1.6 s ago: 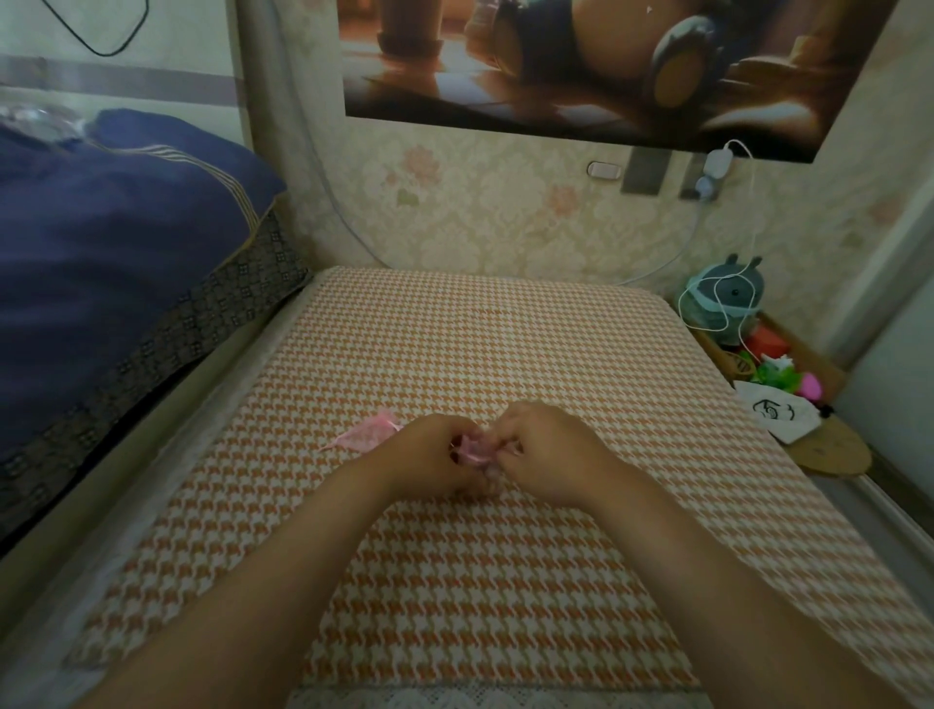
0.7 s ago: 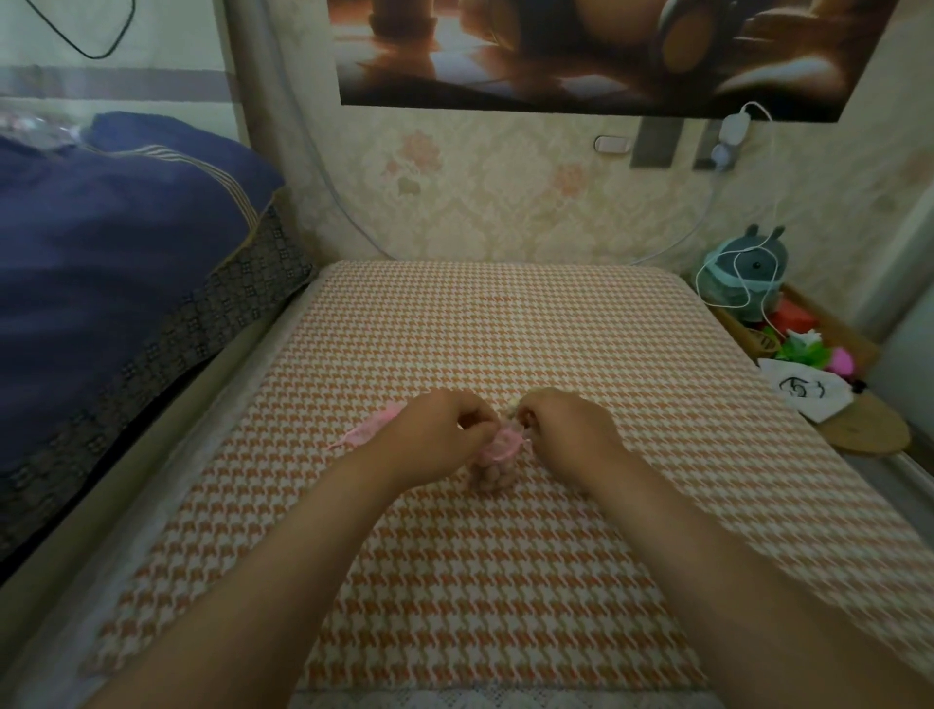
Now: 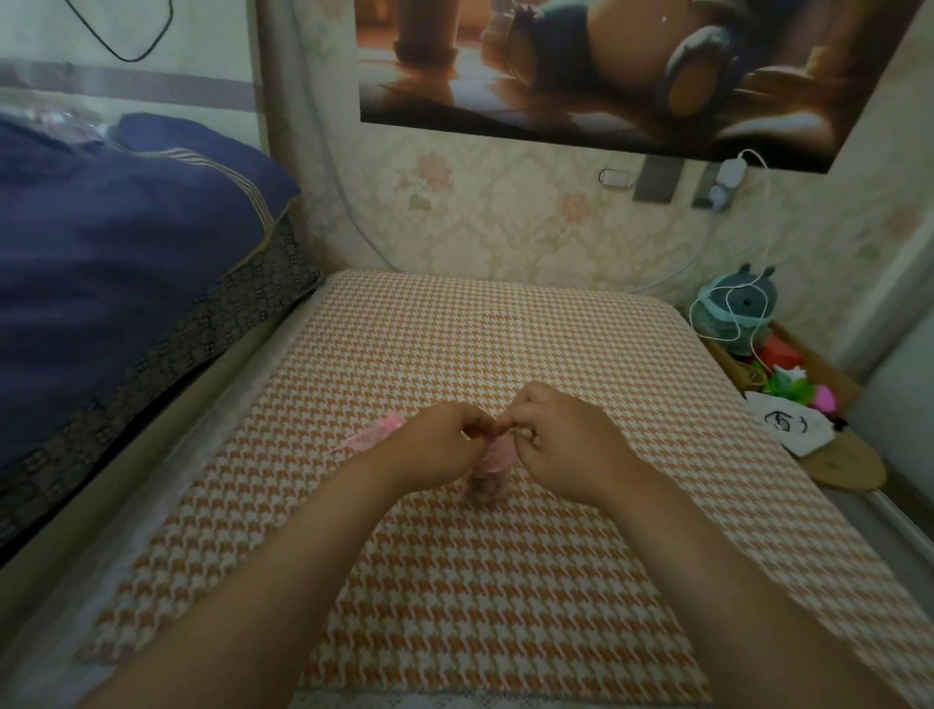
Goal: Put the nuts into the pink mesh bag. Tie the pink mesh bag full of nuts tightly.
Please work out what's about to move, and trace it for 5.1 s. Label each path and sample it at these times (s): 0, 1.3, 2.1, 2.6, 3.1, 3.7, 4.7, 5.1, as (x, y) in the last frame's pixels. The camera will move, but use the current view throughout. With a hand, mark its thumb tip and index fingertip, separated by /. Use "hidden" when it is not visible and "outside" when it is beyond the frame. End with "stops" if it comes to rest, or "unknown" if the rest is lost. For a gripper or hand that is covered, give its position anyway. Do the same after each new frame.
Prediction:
pink mesh bag: (490, 469) (502, 466) (486, 468) (486, 509) (484, 514) (468, 533) (493, 561) (488, 559)
left hand: (485, 438)/(504, 435) (509, 482)/(492, 455) (498, 448)/(502, 446) (489, 480)/(487, 472) (440, 487)/(441, 496) (399, 502)/(397, 516) (504, 513)/(505, 536) (496, 502)/(502, 512)
right hand: (512, 435)/(490, 429) (503, 462)/(482, 458) (493, 449)/(491, 446) (511, 484)/(506, 483) (535, 490)/(525, 486) (560, 523)/(551, 527) (497, 486)/(501, 483) (487, 494)/(491, 499)

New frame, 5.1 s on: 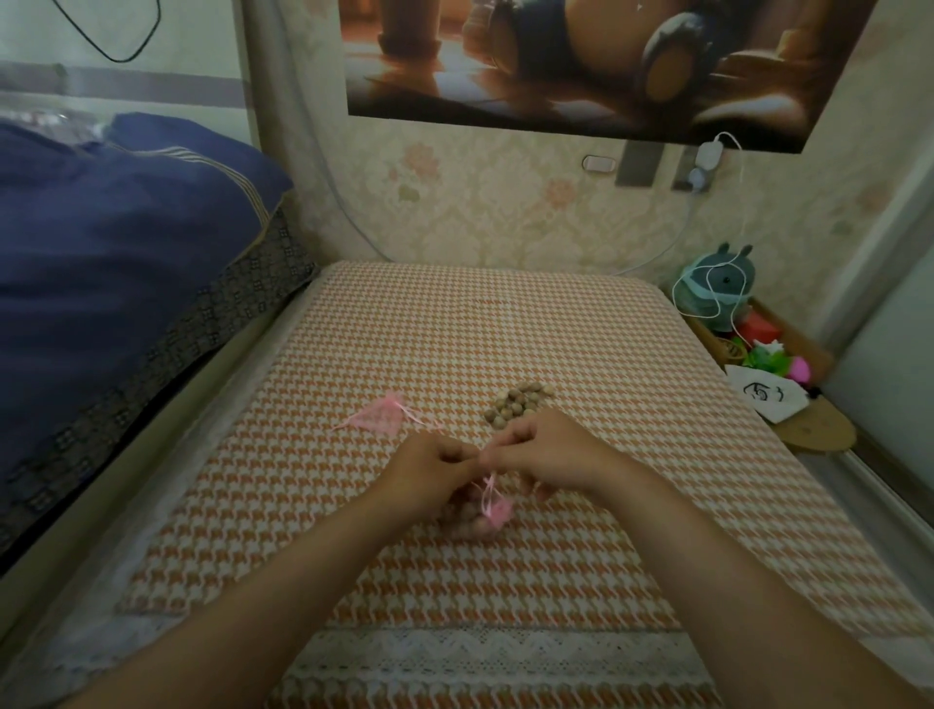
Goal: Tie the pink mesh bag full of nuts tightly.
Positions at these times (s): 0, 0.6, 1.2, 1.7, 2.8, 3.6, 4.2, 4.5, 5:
pink mesh bag: (482, 513) (491, 493) (457, 475) (456, 474) (459, 492) (474, 498) (469, 507) (476, 515) (470, 473)
left hand: (488, 463)/(494, 472) (496, 513)/(478, 468) (462, 452)/(437, 438) (452, 451)/(456, 431) (463, 449)/(460, 435) (467, 452)/(472, 442) (471, 462)/(477, 463) (477, 470)/(482, 481) (479, 488)/(468, 473)
right hand: (479, 455)/(483, 461) (486, 457)/(488, 469) (475, 451)/(475, 453) (459, 447)/(454, 451) (461, 463)/(459, 460) (474, 447)/(467, 449) (478, 465)/(476, 472) (478, 461)/(479, 479) (480, 461)/(482, 485)

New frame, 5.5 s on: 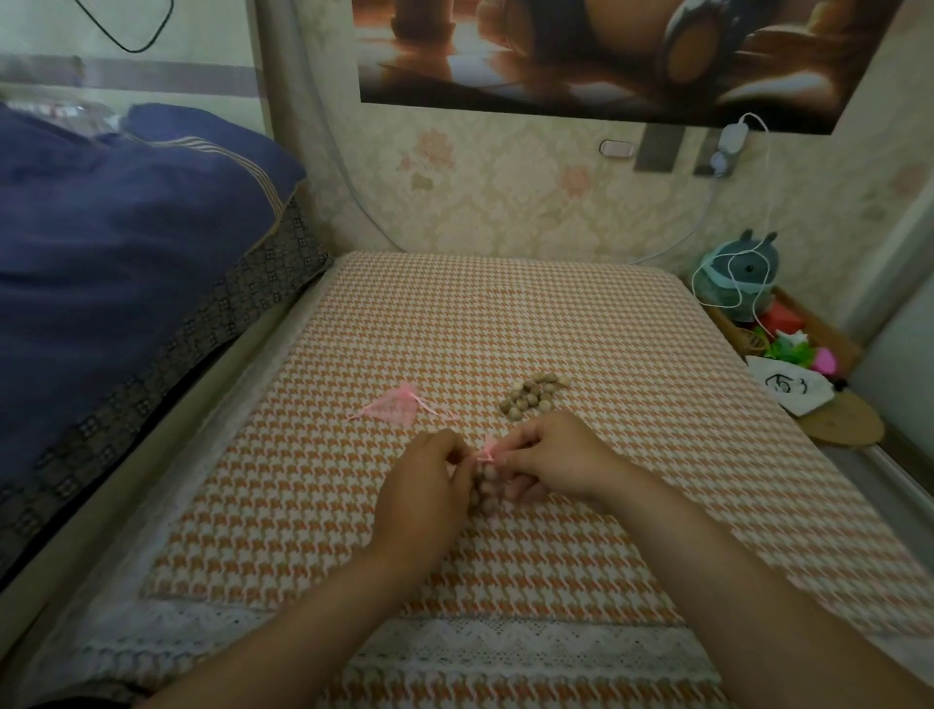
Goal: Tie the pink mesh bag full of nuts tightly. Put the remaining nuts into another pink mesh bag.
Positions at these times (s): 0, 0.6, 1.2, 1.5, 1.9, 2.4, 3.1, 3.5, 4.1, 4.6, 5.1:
pink mesh bag: (486, 481) (491, 468) (489, 473) (497, 466) (419, 437) (318, 459) (305, 448) stops
pink mesh bag: (393, 406) (393, 406) (393, 406) (393, 406) (393, 406) (393, 406) (398, 401) (433, 399) (483, 420) (479, 424) (484, 438)
left hand: (471, 454)/(473, 465) (464, 447)/(467, 459) (462, 452)/(465, 464) (492, 463)/(483, 431) (421, 427)/(412, 417) (312, 430)/(309, 431) (388, 396)/(377, 378) (421, 409)/(425, 399) (488, 413)/(481, 423) (475, 411)/(471, 418) (469, 414)/(473, 422)
right hand: (501, 461)/(496, 464) (514, 448)/(518, 460) (517, 458)/(524, 472) (494, 460)/(495, 454) (420, 431)/(421, 437) (333, 445)/(324, 440) (404, 426)/(398, 412) (432, 408)/(442, 372) (469, 417)/(491, 422) (470, 406)/(479, 422) (483, 414)/(475, 425)

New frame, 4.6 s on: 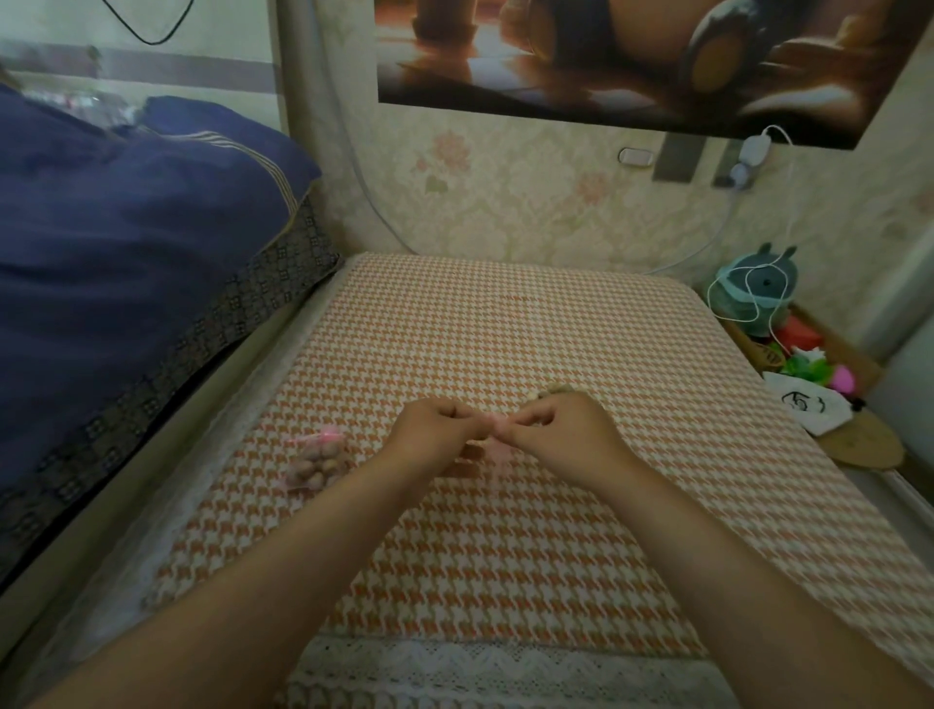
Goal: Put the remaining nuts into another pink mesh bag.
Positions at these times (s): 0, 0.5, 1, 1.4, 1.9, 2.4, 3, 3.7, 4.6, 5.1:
pink mesh bag: (498, 437) (502, 452) (499, 468) (506, 483) (473, 508) (417, 492) (410, 481) (401, 468) (417, 483) (426, 492)
pile of brown nuts: (555, 392) (555, 392) (555, 392) (555, 392) (555, 392) (555, 392) (555, 405) (549, 445) (535, 509) (535, 509)
left hand: (493, 423)/(489, 430) (488, 426)/(492, 435) (468, 423)/(491, 425) (488, 438)/(508, 454) (480, 472)/(462, 476) (428, 461)/(423, 435) (544, 428)/(518, 374) (539, 467)/(531, 449) (467, 460)/(476, 412) (416, 479)/(413, 449)
right hand: (490, 418)/(499, 435) (502, 427)/(493, 438) (517, 433)/(492, 443) (508, 470)/(511, 462) (488, 484)/(498, 482) (480, 470)/(473, 419) (546, 425)/(571, 367) (544, 462)/(527, 435) (516, 484)/(519, 427) (471, 492)/(457, 485)

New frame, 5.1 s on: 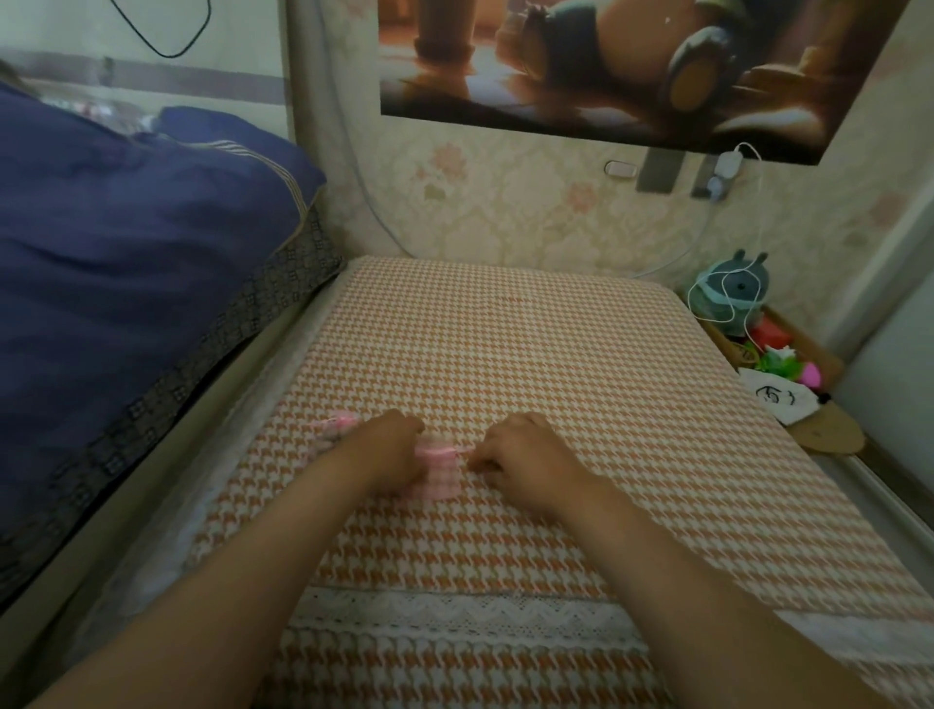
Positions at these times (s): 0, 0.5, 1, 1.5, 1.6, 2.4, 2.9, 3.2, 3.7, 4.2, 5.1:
pink mesh bag: (433, 471) (433, 487) (459, 468) (460, 466) (462, 462) (496, 459) (491, 461) (492, 457) (515, 460) (551, 460) (547, 458)
left hand: (425, 457)/(421, 432) (434, 453)/(438, 446) (468, 428)/(465, 429) (465, 421)/(470, 428) (470, 420)/(476, 429) (502, 415)/(490, 434) (488, 430)/(499, 426) (492, 422)/(501, 426) (510, 422)/(525, 423) (510, 454)/(514, 454) (567, 424)/(565, 419)
right hand: (475, 468)/(462, 463) (507, 394)/(501, 400) (477, 430)/(478, 429) (474, 428)/(463, 409) (479, 409)/(481, 388) (556, 478)/(553, 472) (540, 431)/(541, 427) (497, 423)/(493, 417) (546, 429)/(519, 437) (563, 419)/(601, 452) (568, 435)/(562, 451)

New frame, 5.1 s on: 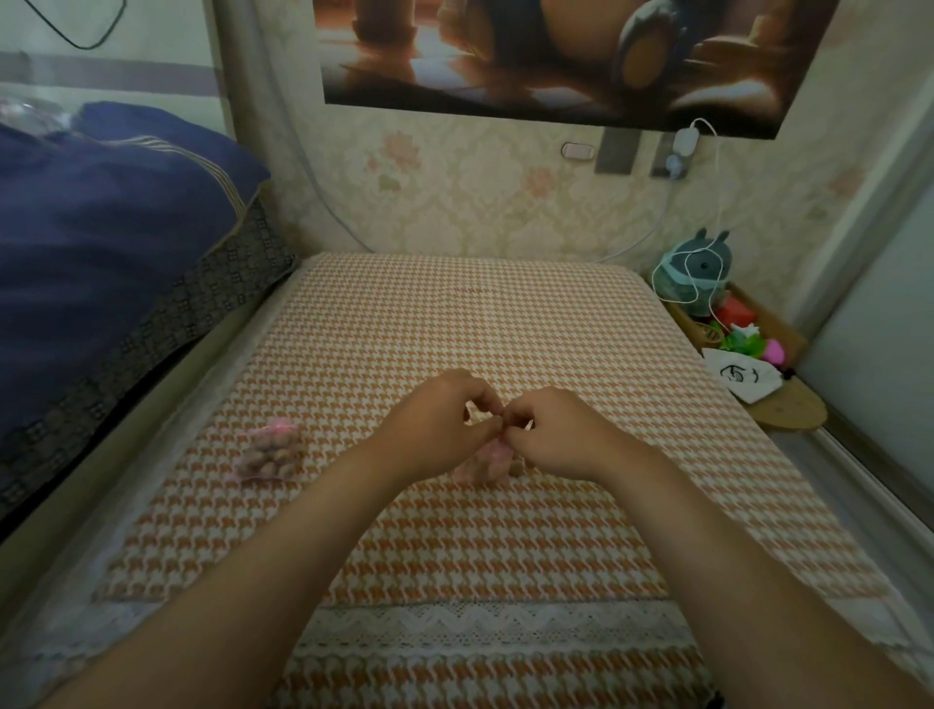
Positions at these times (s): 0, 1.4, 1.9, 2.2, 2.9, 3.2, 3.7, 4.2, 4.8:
pink mesh bag: (490, 456) (484, 450) (494, 456) (491, 451) (488, 447) (488, 449) (500, 451) (494, 451) (424, 428)
left hand: (505, 420)/(503, 415) (460, 417)/(460, 405) (506, 422)/(509, 410) (475, 391)/(483, 389) (460, 422)/(463, 413) (501, 398)/(500, 392) (520, 424)/(514, 414) (504, 403)/(483, 431) (411, 400)/(421, 403)
right hand: (509, 430)/(503, 448) (498, 424)/(485, 418) (505, 438)/(503, 437) (507, 431)/(494, 413) (500, 423)/(488, 414) (504, 429)/(489, 425) (510, 438)/(508, 437) (509, 426)/(485, 417) (453, 452)/(446, 447)

